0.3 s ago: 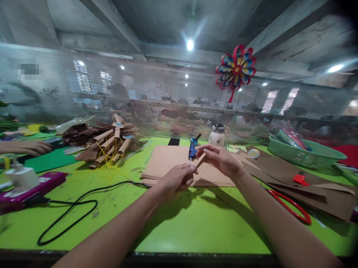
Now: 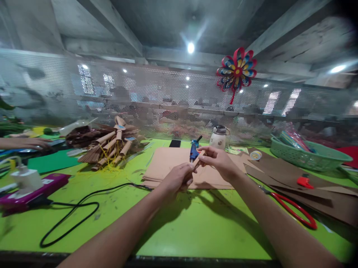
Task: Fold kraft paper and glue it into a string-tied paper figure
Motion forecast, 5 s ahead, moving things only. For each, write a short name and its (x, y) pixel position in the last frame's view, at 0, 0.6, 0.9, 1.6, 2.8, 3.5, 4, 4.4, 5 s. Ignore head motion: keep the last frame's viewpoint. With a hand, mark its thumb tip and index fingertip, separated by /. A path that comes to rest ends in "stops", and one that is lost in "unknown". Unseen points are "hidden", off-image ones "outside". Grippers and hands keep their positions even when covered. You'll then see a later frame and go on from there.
folded kraft paper strip with yellow string: (195, 163) (194, 166) (193, 170) (194, 170) (196, 169) (197, 179) (197, 172) (175, 154) (173, 154)
left hand: (193, 167)/(194, 174) (196, 170)/(199, 175) (197, 171)/(198, 174) (198, 173)/(198, 176) (199, 174)/(201, 174) (201, 174)/(204, 177) (201, 175)/(202, 173) (179, 155)/(180, 154) (173, 154)/(176, 153)
right hand: (200, 158)/(197, 151) (197, 161)/(195, 158) (194, 167)/(191, 156) (200, 156)/(196, 155) (200, 158)/(198, 153) (200, 160)/(194, 151) (198, 156)/(194, 151) (192, 161)/(192, 170) (178, 187)/(185, 198)

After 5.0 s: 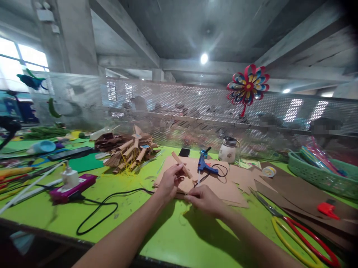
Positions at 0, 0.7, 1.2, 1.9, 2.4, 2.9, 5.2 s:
folded kraft paper strip with yellow string: (182, 165) (188, 170) (185, 169) (185, 178) (189, 184) (190, 186) hidden
blue hot glue gun: (204, 165) (204, 165) (204, 165) (215, 159) (213, 177) (212, 179) (213, 181)
left hand: (182, 166)/(186, 164) (189, 169)/(190, 169) (184, 167)/(183, 167) (186, 169)/(185, 171) (190, 175)/(187, 177) (192, 178)/(189, 181) unknown
right hand: (186, 198)/(191, 209) (201, 174)/(201, 179) (210, 167)/(209, 173) (212, 163)/(213, 164) (220, 181)/(219, 196) (217, 186)/(218, 200) (217, 188)/(223, 200)

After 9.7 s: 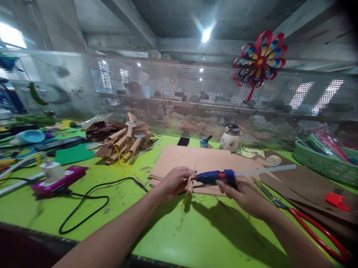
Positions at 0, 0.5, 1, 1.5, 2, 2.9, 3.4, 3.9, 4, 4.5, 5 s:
folded kraft paper strip with yellow string: (191, 180) (190, 179) (192, 174) (190, 172) (190, 172) (188, 170) (188, 170) (192, 170) (192, 169) (193, 172) (195, 171)
blue hot glue gun: (216, 178) (219, 179) (229, 158) (220, 155) (212, 152) stops
left hand: (195, 174)/(193, 176) (194, 174)/(192, 175) (196, 172)/(193, 174) (193, 170)/(190, 173) (194, 170)/(191, 171) (191, 166)/(189, 170) (193, 167)/(190, 171) (197, 170)/(195, 174) (197, 170)/(195, 173) (199, 174)/(197, 175) (202, 180)/(199, 176)
right hand: (218, 183)/(224, 194) (221, 183)/(228, 197) (225, 161)/(225, 166) unknown

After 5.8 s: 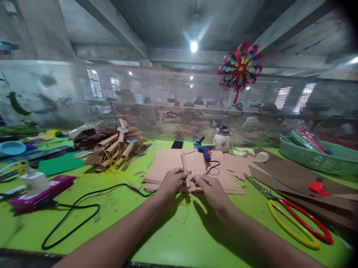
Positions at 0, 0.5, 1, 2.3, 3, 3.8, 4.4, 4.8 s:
folded kraft paper strip with yellow string: (186, 170) (184, 170) (184, 168) (187, 172) (187, 174) (192, 178) (191, 178) (192, 174)
left hand: (192, 174)/(190, 175) (189, 171)/(188, 172) (190, 169)/(188, 170) (188, 165)/(189, 168) (192, 170)/(191, 173) (197, 181)/(193, 180) (196, 180)/(190, 184) (195, 175)/(191, 181)
right hand: (195, 177)/(192, 186) (199, 172)/(202, 182) (195, 176)/(196, 181) (190, 181)/(192, 191) (192, 178)/(193, 188) (195, 175)/(197, 188) (195, 181)/(196, 185) (198, 176)/(200, 181)

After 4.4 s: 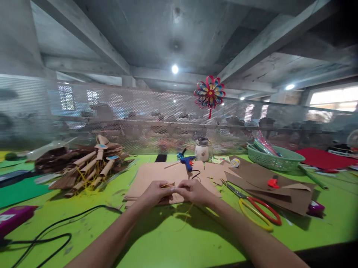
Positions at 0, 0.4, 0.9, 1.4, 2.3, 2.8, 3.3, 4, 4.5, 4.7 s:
left hand: (178, 189)/(173, 194) (177, 184)/(174, 191) (177, 184)/(172, 192) (180, 188)/(175, 191) (176, 187)/(171, 195) (176, 186)/(173, 191) stops
right hand: (177, 190)/(179, 195) (180, 185)/(182, 191) (182, 186)/(182, 192) (179, 188)/(185, 192) (190, 173)/(189, 167) (184, 180)/(190, 194) (182, 184)/(182, 186) (186, 176)/(185, 169) (191, 170)/(191, 177) (190, 171)/(192, 176)

